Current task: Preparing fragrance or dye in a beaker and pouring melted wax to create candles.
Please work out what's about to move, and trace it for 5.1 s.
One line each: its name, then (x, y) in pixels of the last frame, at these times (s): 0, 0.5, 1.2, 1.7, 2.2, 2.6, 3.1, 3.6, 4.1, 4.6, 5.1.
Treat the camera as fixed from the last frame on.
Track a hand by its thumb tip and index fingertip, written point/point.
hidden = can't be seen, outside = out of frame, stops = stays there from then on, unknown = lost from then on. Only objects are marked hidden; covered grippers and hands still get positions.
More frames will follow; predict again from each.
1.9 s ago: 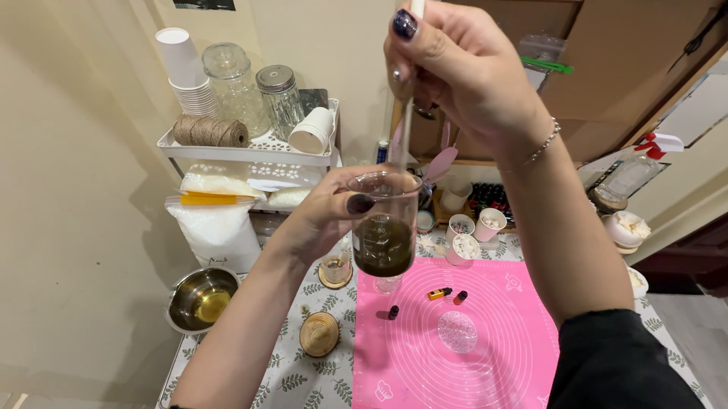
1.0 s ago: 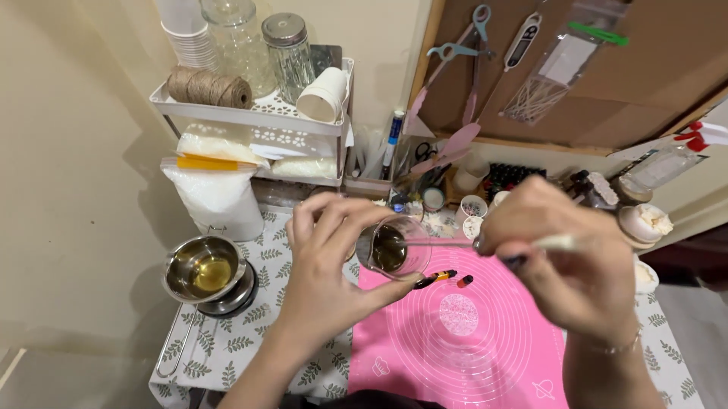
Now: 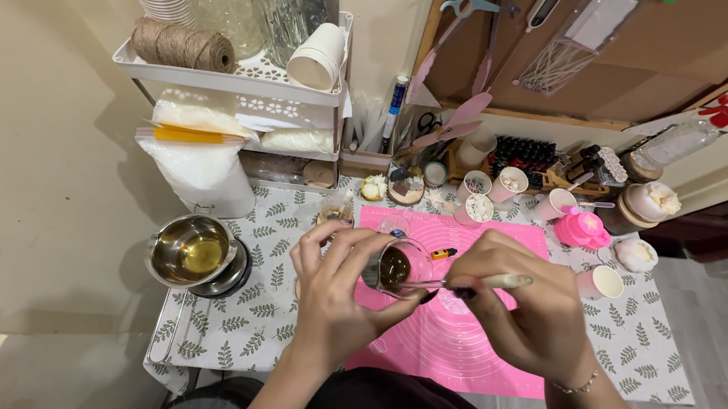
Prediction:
small glass beaker of dark liquid: (397, 268) (400, 266) (390, 276) (383, 273) (364, 273) (340, 274) (308, 279) (317, 278) (310, 274) stops
stirring rod with white handle: (455, 284) (448, 266) (424, 264) (427, 270) (394, 254) (358, 251) (320, 255) (319, 250) (319, 255) (305, 254) (305, 254)
left hand: (414, 291)/(389, 239) (413, 297)/(391, 241) (409, 304)/(384, 251) (402, 301)/(378, 250) (385, 298)/(358, 254) (360, 293)/(333, 253) (323, 293)/(301, 269) (327, 294)/(309, 270) (309, 325)/(291, 285) (91, 361)/(105, 358) (188, 321)/(203, 322)
right hand: (468, 273)/(461, 276) (443, 265)/(448, 262) (423, 265)/(424, 262) (422, 263)/(424, 263) (392, 249)/(394, 250) (362, 245)/(362, 245) (331, 247)/(329, 245) (320, 244)/(324, 248) (330, 255)/(323, 248) (375, 302)/(376, 324) (362, 310)/(353, 334)

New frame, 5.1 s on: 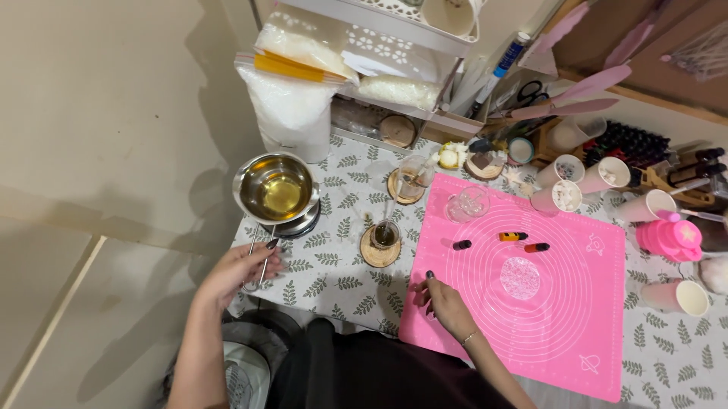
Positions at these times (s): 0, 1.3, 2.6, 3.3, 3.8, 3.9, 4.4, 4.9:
steel melting pot with long handle: (275, 189) (405, 175) (436, 181) (372, 198) (398, 204) (414, 208) (459, 225) (454, 237)
glass cup with translucent cubes: (466, 206) (466, 206) (466, 206) (454, 198) (486, 250) (488, 255) (492, 262) (492, 262)
small black dye bottle: (462, 244) (465, 236) (562, 281) stops
left hand: (269, 248)/(279, 252) (414, 254)/(414, 267) (457, 244)/(460, 261) (404, 268)/(409, 287) (412, 280)/(416, 293) (424, 285)/(427, 295) (454, 291)/(453, 308) (450, 297)/(444, 318)
right hand: (432, 273)/(416, 293) (456, 243)/(461, 232) (539, 289)/(568, 285) (444, 213)/(460, 181) (472, 267)/(489, 236) (472, 270)/(490, 242) (501, 299)/(520, 284) (534, 321)/(525, 312)

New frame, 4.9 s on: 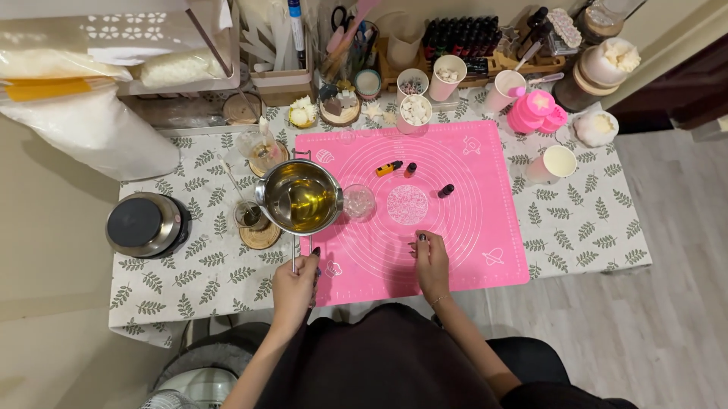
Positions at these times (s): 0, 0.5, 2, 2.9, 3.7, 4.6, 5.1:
steel melting pot with long handle: (299, 198) (301, 194) (316, 188) stops
left hand: (315, 256)/(315, 279) (315, 255)/(318, 273) (320, 252)/(319, 269) (319, 248)/(315, 262) (319, 247)/(313, 259) (316, 249)/(308, 265) (317, 248)/(309, 267)
right hand: (422, 239)/(416, 233) (422, 239)/(416, 235) (435, 242)/(429, 238) (440, 242)/(434, 240) (442, 240)/(438, 238) (387, 217)/(385, 204) (424, 234)/(420, 225)

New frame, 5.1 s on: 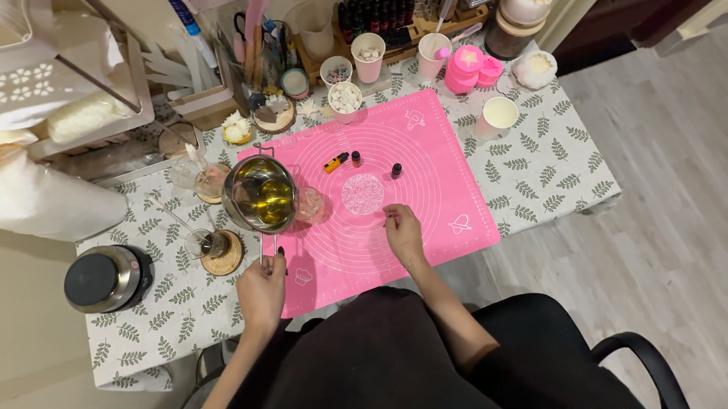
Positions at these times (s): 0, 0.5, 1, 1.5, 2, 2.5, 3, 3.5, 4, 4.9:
steel melting pot with long handle: (259, 195) (263, 193) (262, 194) (256, 198) (250, 194) (236, 199) (202, 198) (199, 204) (258, 227) (273, 240)
left hand: (278, 256)/(276, 276) (281, 255)/(280, 269) (281, 256)/(279, 272) (273, 256)/(278, 273) (266, 253)/(269, 271) (257, 261)/(259, 282) (220, 251)/(248, 267) (201, 264)/(236, 282) (250, 272)/(274, 282) (263, 278)/(284, 291)
right hand: (390, 217)/(385, 209) (393, 218)/(388, 212) (392, 219)/(387, 212) (393, 220)/(387, 214) (389, 227)/(385, 220) (424, 218)/(420, 215) (337, 210)/(333, 208) (330, 208)/(325, 207) (341, 193)/(337, 193) (346, 187)/(342, 189)

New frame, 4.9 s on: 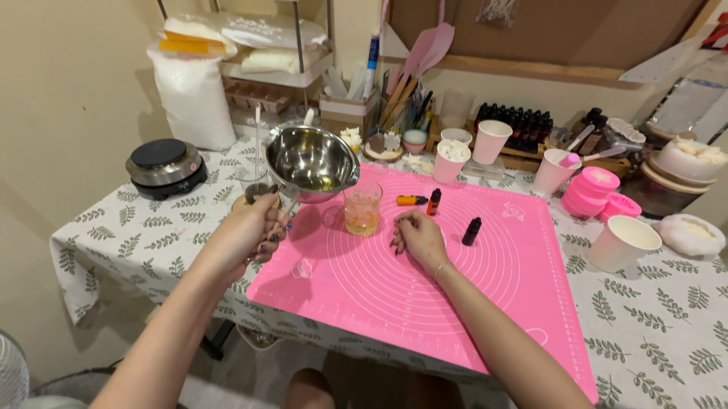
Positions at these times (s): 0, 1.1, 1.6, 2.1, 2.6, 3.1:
steel melting pot with long handle: (312, 161) (321, 160) (325, 160) stops
left hand: (274, 194)/(279, 224) (308, 211)/(303, 237) (312, 211)/(298, 237) (313, 211)/(299, 237) (317, 208)/(303, 234) (316, 207)/(304, 233)

